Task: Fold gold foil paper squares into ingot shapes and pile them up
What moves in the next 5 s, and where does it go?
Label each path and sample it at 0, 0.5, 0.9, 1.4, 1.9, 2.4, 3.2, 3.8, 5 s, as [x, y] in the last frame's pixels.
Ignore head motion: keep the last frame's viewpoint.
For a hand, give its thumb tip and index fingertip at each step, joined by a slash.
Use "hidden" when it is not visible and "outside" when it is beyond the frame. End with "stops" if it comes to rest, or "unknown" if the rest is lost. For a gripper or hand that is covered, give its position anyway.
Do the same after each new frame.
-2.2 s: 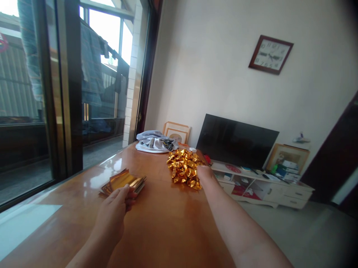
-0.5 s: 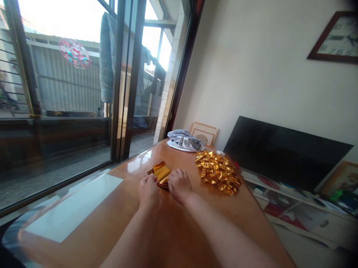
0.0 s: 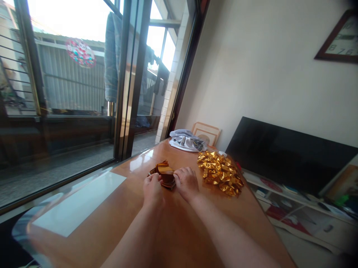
gold foil paper sheet with white back: [167, 170] [184, 175] [210, 205] [223, 215] [226, 212] [222, 217] [226, 221] [225, 220] [222, 218]
left hand: [159, 174]/[159, 175] [169, 175]/[168, 175] [194, 189]/[191, 192] [213, 211]/[207, 211] [215, 208]/[208, 210] [211, 211]/[205, 216] [206, 240]/[206, 234] [207, 237]/[207, 238] [207, 227]/[201, 228]
right hand: [175, 175]/[175, 177] [197, 173]/[194, 173] [223, 199]/[221, 194] [227, 217]/[221, 213] [227, 219]/[222, 213] [232, 234]/[223, 228] [228, 242]/[224, 243] [230, 244]/[230, 251] [226, 237]/[231, 245]

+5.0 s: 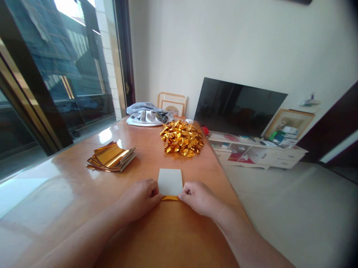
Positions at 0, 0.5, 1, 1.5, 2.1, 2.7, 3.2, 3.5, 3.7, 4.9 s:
gold foil paper sheet with white back: [170, 184] [171, 184] [171, 183] [172, 183] [171, 183] [171, 184] [169, 186] [169, 185] [169, 185] [164, 168]
left hand: [160, 195]/[155, 199] [159, 196]/[155, 198] [166, 199]/[172, 204] [167, 206]/[170, 211] [168, 207]/[169, 209] [168, 207]/[171, 211] [150, 203]/[151, 212] [153, 201]/[155, 209] [152, 200]/[157, 207] [157, 184]/[159, 186]
right hand: [180, 196]/[185, 200] [180, 197]/[185, 199] [180, 196]/[185, 199] [183, 195]/[189, 194] [187, 210]/[181, 208] [191, 212]/[188, 210] [191, 214]/[190, 212] [184, 199]/[187, 204] [180, 197]/[181, 198] [177, 191]/[176, 191]

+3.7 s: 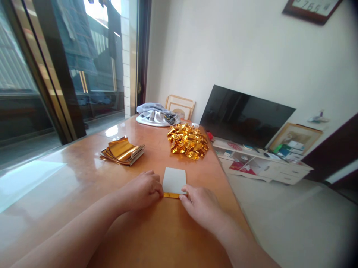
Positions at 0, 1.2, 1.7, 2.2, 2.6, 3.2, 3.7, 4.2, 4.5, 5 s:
gold foil paper sheet with white back: [175, 182] [172, 166] [174, 180] [175, 179] [177, 177] [176, 175] [176, 174] [176, 213] [175, 195] [175, 186]
left hand: [158, 194]/[162, 202] [164, 180]/[166, 182] [166, 194]/[169, 195] [163, 192]/[165, 194] [162, 177]/[164, 173] [171, 177]/[166, 183] [165, 175]/[169, 175] [169, 197]/[177, 182] [167, 189]/[170, 178] [156, 198]/[167, 198]
right hand: [184, 195]/[184, 197] [182, 188]/[181, 188] [181, 195]/[180, 198] [182, 197]/[182, 197] [186, 188]/[185, 191] [186, 187]/[184, 190] [199, 174]/[196, 173] [177, 196]/[172, 180] [180, 196]/[179, 194] [182, 198]/[182, 199]

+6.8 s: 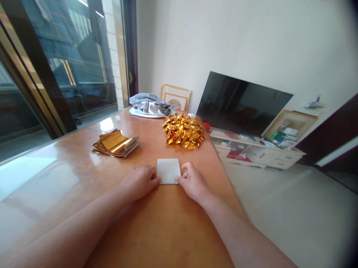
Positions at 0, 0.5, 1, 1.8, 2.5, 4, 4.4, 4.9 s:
left hand: [159, 179]/[152, 182] [160, 179]/[166, 182] [165, 184]/[167, 190] [161, 182]/[170, 184] [169, 179]/[166, 179] [167, 180]/[166, 178] [160, 179]/[164, 178] [157, 178]/[164, 177]
right hand: [176, 178]/[182, 170] [177, 178]/[182, 171] [180, 177]/[183, 173] [181, 179]/[182, 175] [180, 179]/[182, 177] [179, 192]/[173, 193] [175, 192]/[169, 189] [173, 191]/[164, 187]

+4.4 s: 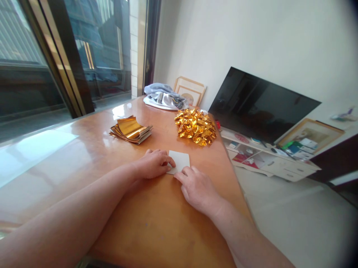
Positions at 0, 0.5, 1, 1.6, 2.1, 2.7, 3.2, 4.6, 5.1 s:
gold foil paper sheet with white back: [180, 162] [179, 161] [179, 161] [179, 164] [179, 163] [182, 154] [182, 144] [177, 181] [179, 184]
left hand: [171, 168]/[174, 168] [168, 168]/[174, 167] [168, 169]/[174, 167] [167, 168]/[173, 168] [168, 168]/[172, 168] [176, 159]/[174, 161] [179, 160]/[179, 155] [166, 165]/[169, 170] [164, 169]/[168, 176]
right hand: [184, 183]/[178, 180] [182, 182]/[174, 177] [179, 181]/[169, 176] [200, 179]/[194, 181] [191, 173]/[189, 175] [200, 161]/[199, 164] [182, 167]/[180, 169] [192, 173]/[187, 174] [191, 183]/[186, 183]

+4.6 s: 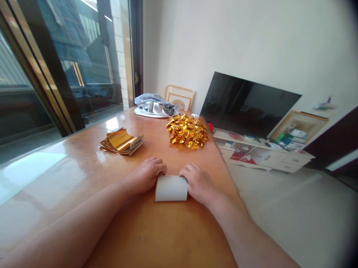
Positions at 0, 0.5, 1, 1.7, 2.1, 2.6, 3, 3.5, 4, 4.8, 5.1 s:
gold foil paper sheet with white back: [171, 188] [173, 192] [172, 169] [171, 168] [171, 169] [172, 169] [172, 168] [173, 169] [173, 170] stops
left hand: [159, 174]/[162, 179] [156, 178]/[161, 185] [163, 179]/[160, 182] [162, 176]/[154, 180] [163, 177]/[155, 180] [163, 178]/[168, 174] [169, 186]/[171, 186] [168, 184]/[174, 185] [169, 184]/[173, 186] [150, 180]/[157, 188] [151, 180]/[157, 187]
right hand: [186, 178]/[181, 180] [185, 188]/[181, 190] [179, 178]/[184, 184] [178, 177]/[185, 182] [179, 177]/[185, 181] [178, 177]/[185, 181] [178, 177]/[184, 181] [187, 175]/[189, 178] [181, 187]/[181, 188] stops

